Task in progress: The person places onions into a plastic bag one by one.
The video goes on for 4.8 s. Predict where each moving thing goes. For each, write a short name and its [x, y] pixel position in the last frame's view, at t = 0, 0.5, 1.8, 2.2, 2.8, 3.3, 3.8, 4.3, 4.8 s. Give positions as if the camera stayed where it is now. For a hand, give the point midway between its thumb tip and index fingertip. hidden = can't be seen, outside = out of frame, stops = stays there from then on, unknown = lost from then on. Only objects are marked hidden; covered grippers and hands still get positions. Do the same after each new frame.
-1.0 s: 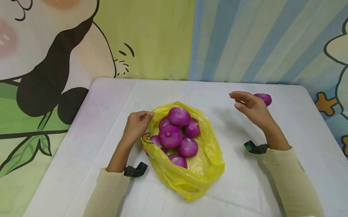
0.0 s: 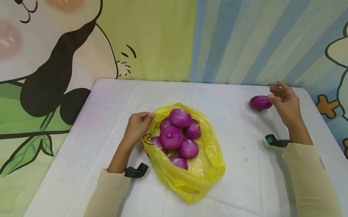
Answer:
purple onion: [260, 103] [260, 103] [248, 104] [243, 105] [230, 103] [219, 107] [200, 123] [190, 131] [191, 135]
right hand: [272, 88] [262, 91] [245, 99] [238, 100] [226, 99] [215, 104] [196, 123] [185, 133] [181, 135]

